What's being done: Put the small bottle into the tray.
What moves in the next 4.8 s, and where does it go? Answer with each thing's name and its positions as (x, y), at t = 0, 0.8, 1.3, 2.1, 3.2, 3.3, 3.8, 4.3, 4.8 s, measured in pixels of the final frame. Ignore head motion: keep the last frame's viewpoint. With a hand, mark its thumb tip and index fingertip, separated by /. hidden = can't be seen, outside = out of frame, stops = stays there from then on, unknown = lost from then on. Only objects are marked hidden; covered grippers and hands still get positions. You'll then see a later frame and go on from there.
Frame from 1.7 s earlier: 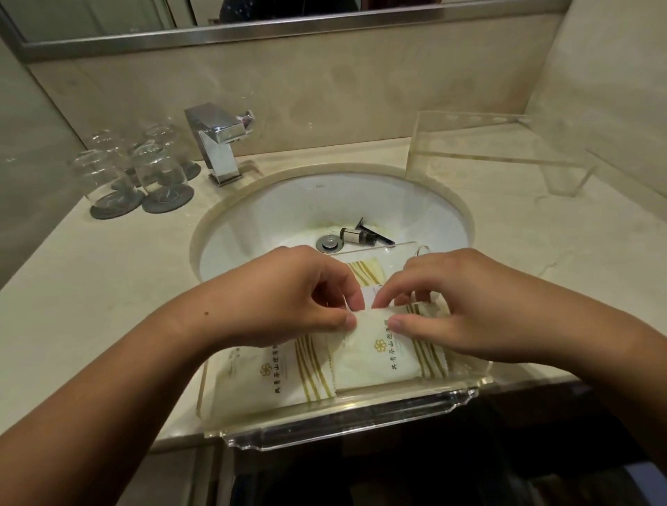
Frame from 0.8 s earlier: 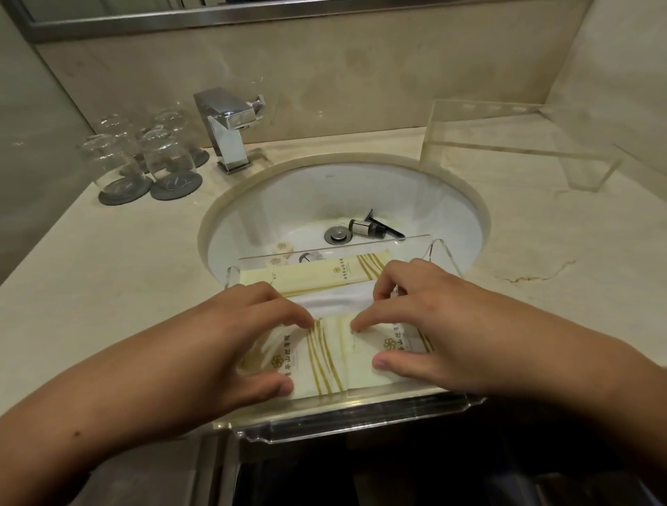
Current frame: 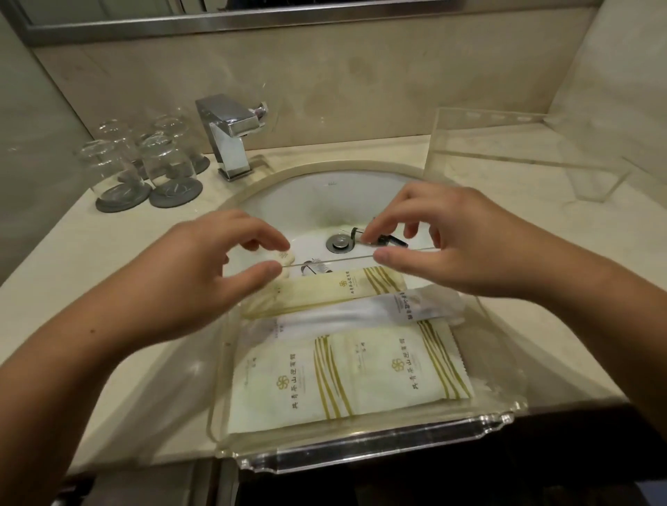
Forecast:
small dark bottle with white label: (311, 269) (311, 269) (315, 270) (308, 276) (287, 293) (284, 318) (280, 397) (280, 408) (278, 409)
small dark bottle with beige label: (360, 236) (364, 230) (367, 237) (362, 239) (372, 284) (374, 308) (379, 382) (375, 395) (377, 395)
left hand: (281, 268)/(292, 250) (305, 263)/(316, 252) (313, 276)/(326, 263) (308, 280)/(310, 270) (293, 310)/(301, 288) (291, 341)/(297, 315) (284, 430)/(293, 392) (276, 434)/(294, 400) (279, 316)/(296, 297)
right hand: (376, 255)/(362, 244) (366, 242)/(354, 234) (371, 253)/(356, 241) (371, 243)/(363, 234) (386, 299)/(367, 274) (388, 325)/(366, 298) (389, 402)/(349, 368) (377, 408)/(345, 387) (395, 273)/(364, 255)

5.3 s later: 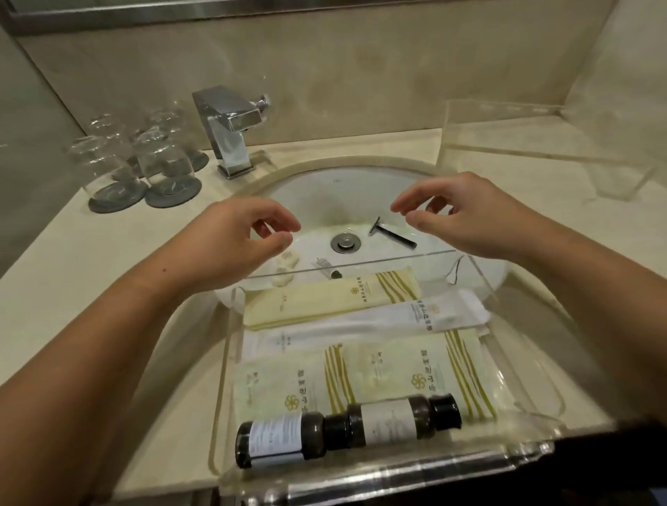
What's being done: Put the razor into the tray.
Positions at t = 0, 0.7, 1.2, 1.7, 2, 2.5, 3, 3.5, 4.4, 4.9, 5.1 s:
small white tube with black cap: (328, 268) (328, 268) (331, 268) (330, 267) (330, 237) (325, 227) (322, 272) (297, 375) (288, 396) stops
dark blue disposable razor: (393, 234) (393, 234) (389, 244) (388, 234) (379, 213) (383, 193) (381, 250) (343, 331) (303, 366) (313, 362) (314, 363)
left hand: (292, 233)/(303, 229) (323, 258)/(334, 248) (321, 271)/(334, 264) (323, 270)/(327, 262) (326, 246)/(326, 234) (325, 237)/(327, 224) (311, 279)/(327, 277) (279, 395)/(293, 376) (264, 393)/(273, 369) (270, 394)/(280, 370) (266, 372)/(278, 352)
right hand: (407, 213)/(392, 209) (394, 235)/(381, 228) (395, 254)/(387, 253) (385, 237)/(375, 218) (378, 214)/(363, 178) (393, 191)/(402, 175) (392, 247)/(401, 239) (360, 330)/(357, 328) (321, 371)/(307, 372) (324, 375)/(301, 362) (328, 350)/(309, 337)

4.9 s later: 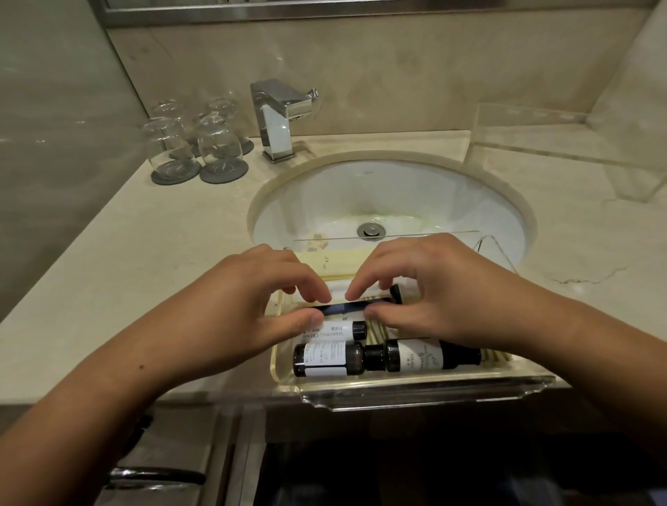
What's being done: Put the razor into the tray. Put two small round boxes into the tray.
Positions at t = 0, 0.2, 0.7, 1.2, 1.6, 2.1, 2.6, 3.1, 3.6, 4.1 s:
small round white box: (318, 242) (318, 242) (318, 242) (318, 242) (317, 235) (319, 244) (320, 246) (337, 212) (374, 190) (435, 231)
small round white box: (312, 254) (312, 254) (312, 254) (312, 254) (313, 252) (340, 261) (345, 257) (369, 212) (409, 191) (481, 270)
left hand: (323, 320)/(329, 306) (324, 300)/(330, 291) (302, 225)/(310, 219) (304, 233)/(318, 218) (312, 236)/(334, 229) (316, 246)/(327, 233) (315, 253)/(324, 235) (342, 221)/(347, 199) (389, 204)/(381, 172) (446, 255)/(439, 216)
right hand: (365, 314)/(347, 302) (371, 290)/(356, 280) (355, 216)/(346, 214) (346, 243)/(322, 236) (336, 252)/(305, 242) (341, 265)/(332, 251) (342, 261)/(332, 254) (366, 204)/(362, 207) (409, 179)/(400, 185) (490, 261)/(465, 257)

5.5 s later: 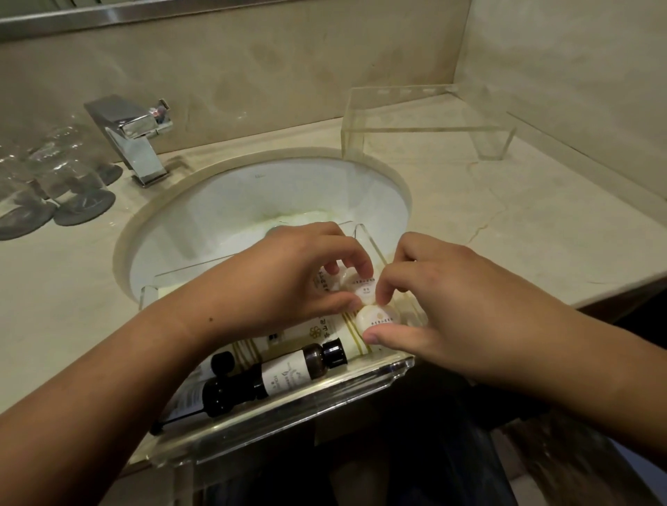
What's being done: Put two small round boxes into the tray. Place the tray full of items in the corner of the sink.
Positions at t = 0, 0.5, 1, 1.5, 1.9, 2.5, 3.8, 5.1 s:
clear acrylic tray: (281, 339) (281, 339) (281, 339) (283, 318) (286, 311) (393, 217) (423, 158) (423, 135)
left hand: (365, 306)/(372, 278) (364, 306)/(374, 274) (251, 341)/(235, 264) (220, 448)/(143, 319) (236, 440)/(162, 301) (362, 267)/(321, 175) (397, 186)/(369, 127) (405, 157)/(398, 122)
right hand: (356, 339)/(369, 303) (361, 335)/(369, 287) (328, 401)/(350, 250) (325, 415)/(347, 255) (328, 404)/(351, 249) (427, 270)/(475, 171) (452, 183)/(493, 130) (450, 156)/(449, 136)

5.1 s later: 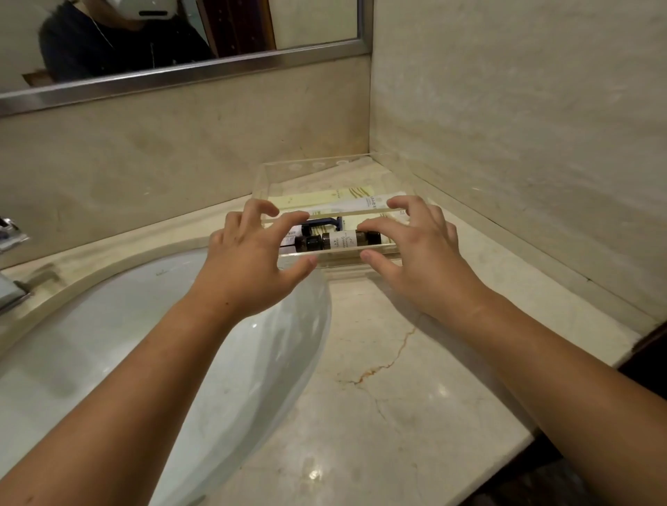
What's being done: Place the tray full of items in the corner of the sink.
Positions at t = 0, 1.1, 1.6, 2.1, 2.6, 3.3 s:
clear acrylic tray: (336, 221) (324, 212) (326, 199) (328, 198) (329, 197) (326, 185)
clear acrylic tray cover: (336, 193) (333, 193) (334, 187) (334, 189) (335, 189) (331, 176)
left hand: (315, 254)/(305, 212) (304, 244)/(296, 223) (304, 224)/(285, 211) (280, 237)/(257, 208) (288, 250)/(276, 223) (329, 248)/(283, 201)
right hand: (364, 250)/(361, 225) (357, 238)/(350, 214) (352, 219)/(360, 205) (360, 222)/(390, 190) (334, 214)/(382, 194) (355, 197)/(387, 172)

